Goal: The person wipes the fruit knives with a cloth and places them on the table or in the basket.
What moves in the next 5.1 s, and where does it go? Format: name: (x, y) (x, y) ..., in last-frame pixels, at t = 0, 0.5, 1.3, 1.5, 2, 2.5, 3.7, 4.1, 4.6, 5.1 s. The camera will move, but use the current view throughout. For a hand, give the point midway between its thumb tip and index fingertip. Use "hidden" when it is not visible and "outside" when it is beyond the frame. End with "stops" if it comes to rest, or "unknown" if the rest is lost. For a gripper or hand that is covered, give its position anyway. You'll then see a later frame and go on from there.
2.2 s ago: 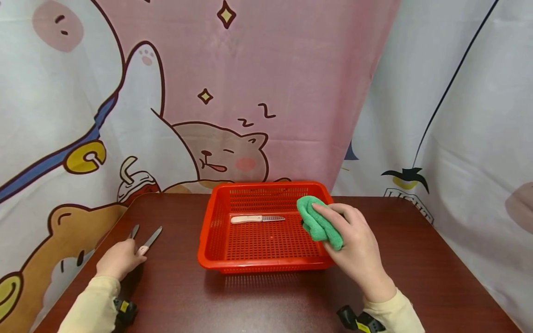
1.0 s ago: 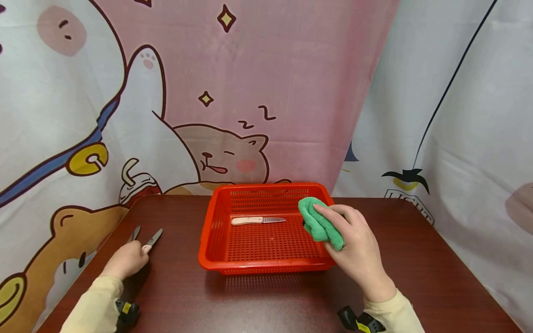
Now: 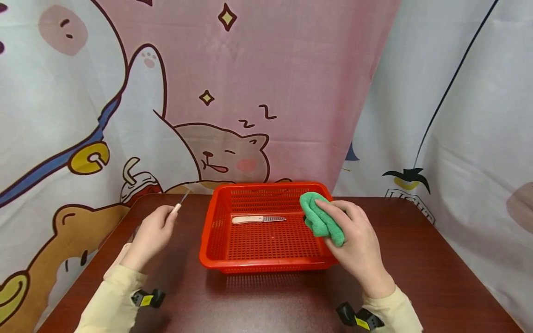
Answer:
green cloth: (321, 218) (319, 213) (294, 215) (287, 217) (281, 219) (281, 213) (314, 195) (314, 202) (291, 218) (287, 219)
fruit knife with a cream handle: (176, 209) (205, 197) (256, 204) (260, 209) (260, 213) (260, 213) (260, 213) (261, 213) (263, 212) (264, 217)
left hand: (181, 214) (214, 204) (262, 215) (266, 217) (265, 223) (267, 222) (269, 219) (269, 219) (268, 220) (269, 227)
right hand: (328, 218) (326, 213) (302, 214) (295, 216) (285, 220) (286, 214) (322, 196) (322, 203) (298, 217) (290, 220)

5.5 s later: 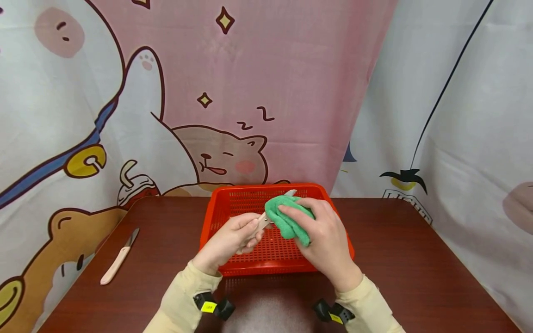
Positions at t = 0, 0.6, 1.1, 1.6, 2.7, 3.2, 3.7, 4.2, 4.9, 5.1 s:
green cloth: (288, 218) (302, 209) (311, 206) (314, 207) (285, 224) (284, 224) (290, 217) (301, 209) (316, 206) (318, 207)
right hand: (293, 218) (308, 210) (319, 206) (322, 208) (289, 225) (287, 225) (295, 216) (307, 210) (323, 206) (325, 208)

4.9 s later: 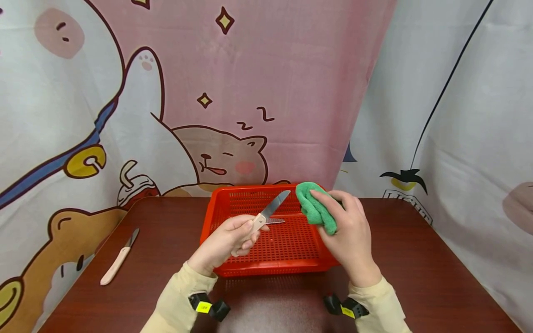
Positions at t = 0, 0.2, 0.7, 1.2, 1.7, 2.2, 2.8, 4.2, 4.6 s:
green cloth: (316, 206) (318, 207) (318, 209) (318, 209) (317, 210) (303, 218) (288, 225) (323, 208) (325, 210)
fruit knife with a cream handle: (260, 220) (259, 218) (259, 217) (259, 213) (259, 211) (262, 209) (268, 213) (264, 211) (262, 210)
left hand: (268, 227) (267, 226) (267, 225) (266, 220) (262, 213) (262, 208) (268, 212) (264, 210) (263, 209)
right hand: (323, 207) (325, 208) (325, 208) (324, 208) (324, 210) (310, 218) (293, 227) (331, 208) (332, 209)

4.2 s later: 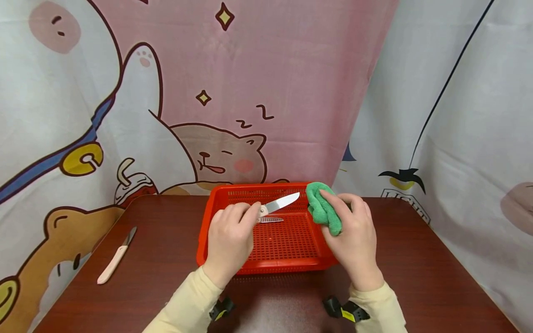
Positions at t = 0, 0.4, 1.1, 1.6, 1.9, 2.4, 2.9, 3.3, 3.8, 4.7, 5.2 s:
green cloth: (323, 207) (325, 209) (292, 223) (292, 225) (293, 223) (304, 216) (315, 211) (328, 207) (319, 212) (294, 223) (293, 224)
left hand: (264, 209) (262, 208) (270, 210) (272, 212) (274, 212) (272, 213) (270, 212) (268, 210) (269, 210) (277, 211) (277, 213)
right hand: (331, 208) (332, 209) (298, 225) (296, 226) (298, 224) (310, 217) (322, 211) (336, 206) (326, 211) (300, 223) (298, 224)

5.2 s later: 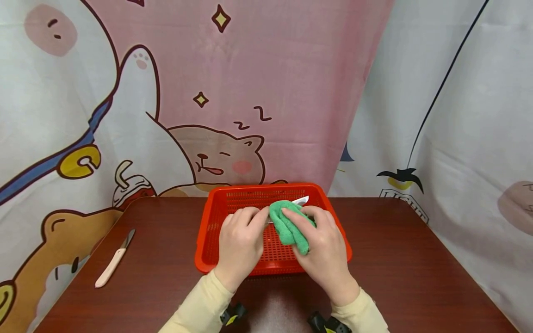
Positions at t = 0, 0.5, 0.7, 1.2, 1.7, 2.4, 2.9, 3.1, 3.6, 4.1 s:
green cloth: (291, 225) (294, 223) (297, 220) (306, 216) (332, 205) (348, 202) (354, 201) (352, 202) (351, 203) (347, 204)
fruit knife with a cream handle: (270, 214) (271, 214) (271, 215) (270, 216) (266, 214) (266, 203) (269, 194) (268, 193) (265, 189) (271, 199)
left hand: (275, 214) (275, 214) (273, 214) (272, 214) (270, 214) (268, 205) (272, 198) (272, 196) (270, 193) (275, 202)
right hand: (295, 226) (299, 223) (303, 221) (314, 215) (338, 206) (356, 201) (362, 201) (360, 202) (358, 202) (355, 203)

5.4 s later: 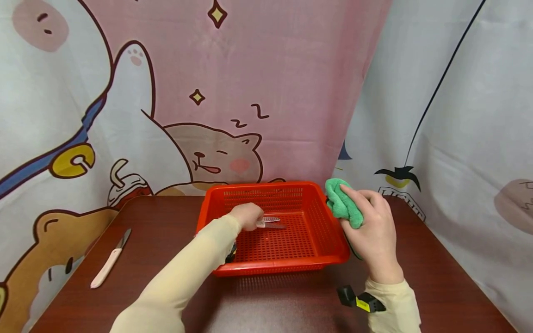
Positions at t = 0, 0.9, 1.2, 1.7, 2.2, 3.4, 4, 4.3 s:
green cloth: hidden (343, 202) (344, 203) (344, 202) (342, 203) (344, 209) (342, 210) (336, 212)
left hand: (264, 227) (268, 218) (270, 210) (269, 192) (259, 182) (166, 210) (133, 233) (125, 241)

